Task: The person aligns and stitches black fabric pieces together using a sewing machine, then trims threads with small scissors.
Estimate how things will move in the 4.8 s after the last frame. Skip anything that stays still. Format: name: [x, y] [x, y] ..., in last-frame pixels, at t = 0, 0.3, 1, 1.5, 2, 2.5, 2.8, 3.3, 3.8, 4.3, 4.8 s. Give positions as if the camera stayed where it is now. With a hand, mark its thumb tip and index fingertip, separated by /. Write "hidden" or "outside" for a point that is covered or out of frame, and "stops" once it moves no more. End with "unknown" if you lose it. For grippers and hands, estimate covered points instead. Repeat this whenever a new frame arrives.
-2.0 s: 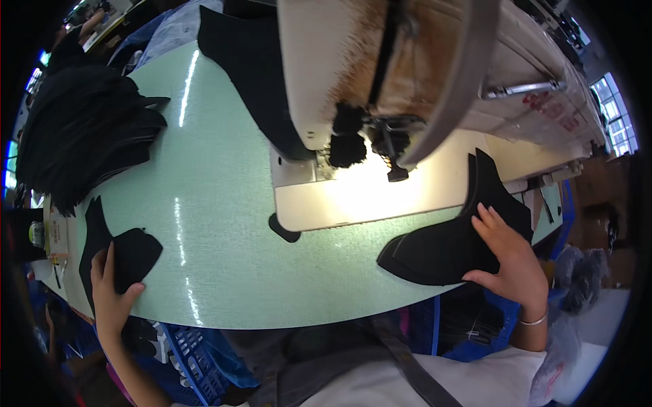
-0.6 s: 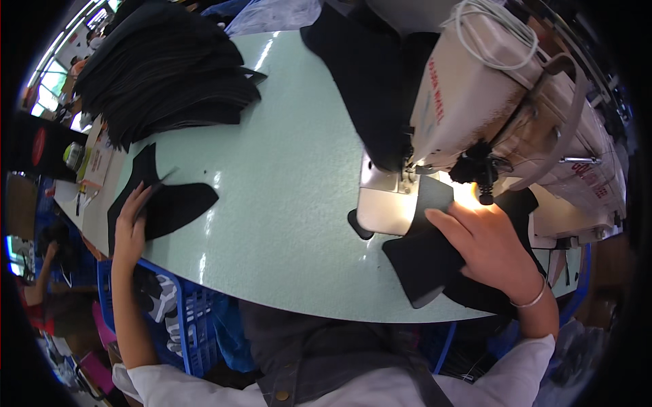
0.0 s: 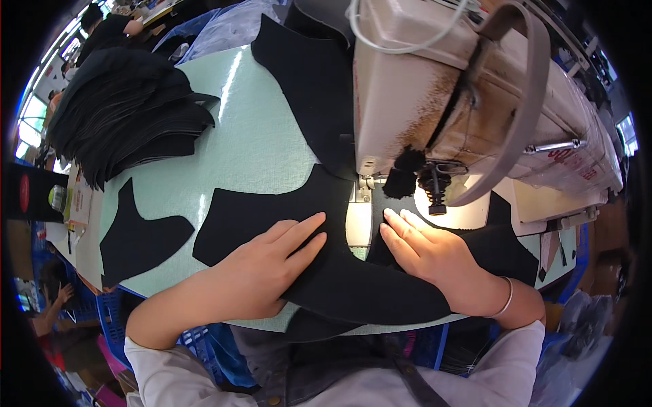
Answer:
black fabric piece: [321, 249] [351, 265] [355, 278] [358, 275] [355, 263] [354, 246] [349, 233] [315, 197] [327, 184] [322, 165] [323, 167]
black fabric piece: [392, 239] [387, 230] [383, 227] [383, 223] [383, 211] [381, 208] [379, 205] [394, 223] [405, 217] [400, 223] [398, 230]
left hand: [280, 292]/[325, 240] [330, 270]/[347, 239] [323, 290]/[358, 242] [322, 286]/[359, 239] [324, 278]/[358, 231] [318, 259]/[361, 220] [312, 238]/[354, 210] [314, 255]/[366, 220] [308, 222]/[357, 208] [304, 217]/[350, 210] [315, 225]/[351, 213]
right hand: [420, 268]/[388, 227] [405, 273]/[388, 231] [396, 252]/[380, 232] [394, 251]/[379, 227] [399, 251]/[385, 221] [401, 252]/[381, 211] [401, 234]/[380, 210] [417, 245]/[383, 210] [443, 225]/[423, 206] [431, 222]/[426, 217] [418, 227]/[404, 210]

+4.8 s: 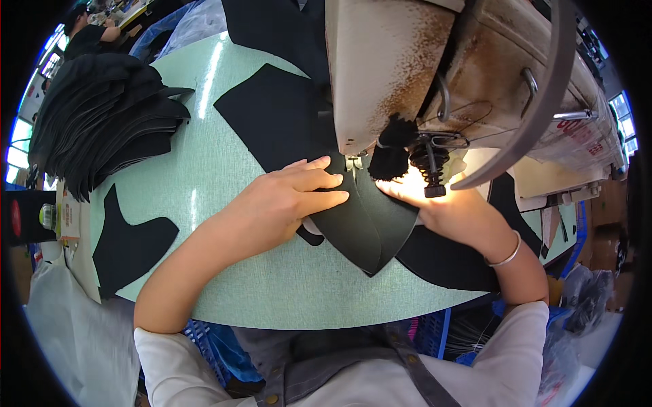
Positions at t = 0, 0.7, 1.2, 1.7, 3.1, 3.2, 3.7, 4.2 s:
black fabric piece: [306, 151] [309, 151] [306, 147] [299, 133] stops
black fabric piece: [392, 212] [384, 215] [383, 214] [390, 194] stops
left hand: [303, 213]/[340, 197] [314, 219]/[343, 199] [339, 219]/[349, 195] [422, 204]/[414, 194] [364, 203]/[359, 200] [366, 196]/[359, 193] [359, 177]/[352, 181] [386, 166]/[380, 166]
right hand: [413, 207]/[397, 190] [400, 213]/[380, 196] [414, 210]/[375, 186] [447, 249]/[419, 222] [600, 108]/[593, 115] [595, 104]/[591, 114] [610, 130]/[604, 121] unknown

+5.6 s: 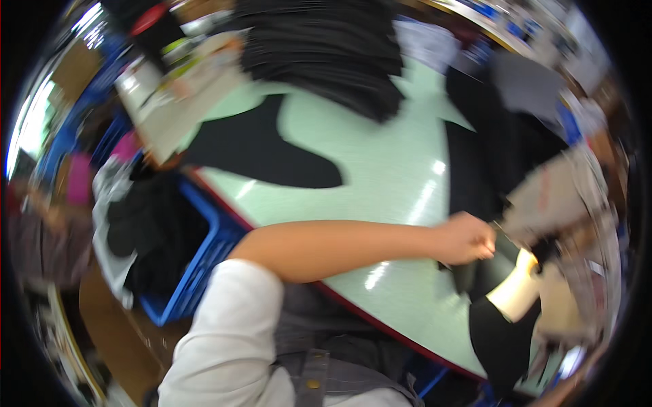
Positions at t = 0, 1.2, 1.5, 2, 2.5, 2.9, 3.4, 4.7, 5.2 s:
left hand: [484, 257]/[484, 252] [474, 256]/[471, 254] [460, 327]/[459, 329] [463, 270]/[488, 275] [481, 231]/[484, 229] [486, 225]/[487, 223] [477, 241]/[491, 239] [461, 232]/[471, 229] [461, 224]/[470, 226]

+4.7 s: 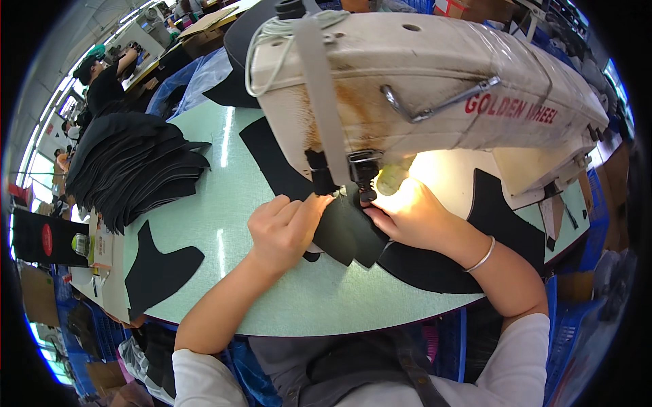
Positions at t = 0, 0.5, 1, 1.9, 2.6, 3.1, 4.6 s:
right hand: [373, 215]/[369, 200] [371, 211]/[366, 196] [372, 210]/[367, 197] [372, 210]/[367, 197] [355, 189]/[357, 185] [348, 206]/[361, 196] [373, 194]/[365, 183]

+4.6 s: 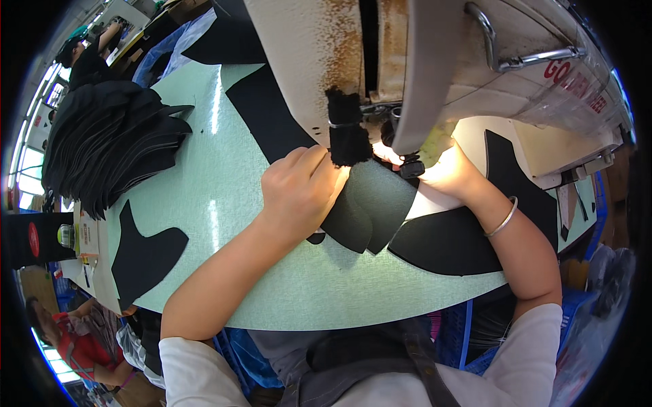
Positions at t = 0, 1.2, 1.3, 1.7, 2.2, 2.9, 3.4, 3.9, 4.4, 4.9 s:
small black scissors: [582, 209] [582, 209] [582, 209] [582, 209] [582, 209] [582, 209] [582, 209] [576, 196] [602, 209] [420, 213]
left hand: [335, 176]/[324, 177] [337, 164]/[327, 168] [338, 162]/[332, 162] [339, 164]/[328, 171] [338, 162]/[332, 160] [334, 171]/[341, 157] [355, 185]/[353, 180] [375, 181]/[354, 183] [387, 193]/[363, 190] [372, 205]/[374, 203]
right hand: [388, 162]/[378, 149] [388, 169]/[381, 139] [388, 170]/[382, 141] [383, 163]/[379, 140] [365, 165]/[355, 147] [358, 176]/[356, 164] [392, 175]/[404, 171] [580, 198]/[584, 189] [598, 214]/[599, 211] [398, 217]/[389, 196]

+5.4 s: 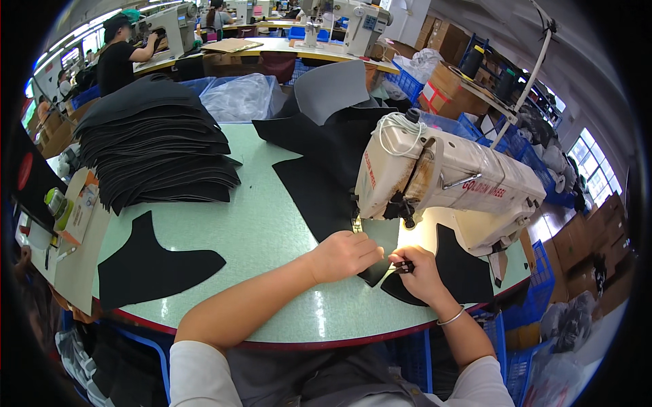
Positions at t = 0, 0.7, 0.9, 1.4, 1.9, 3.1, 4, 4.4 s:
small black scissors: [403, 267] [392, 252] [394, 247] hidden hidden [370, 238] hidden hidden
left hand: [373, 260]/[379, 252] [370, 255]/[374, 246] [367, 252]/[368, 246] [348, 234]/[342, 237] [347, 236]/[342, 239] [355, 230]/[352, 225] [355, 236]/[343, 241] [348, 231]/[336, 230]
right hand: [390, 261]/[394, 258] [393, 264]/[408, 255] [394, 256]/[406, 249] [419, 204]/[420, 197] [414, 207]/[419, 204] [368, 239]/[362, 230] [391, 238]/[403, 233] [397, 256]/[397, 252]

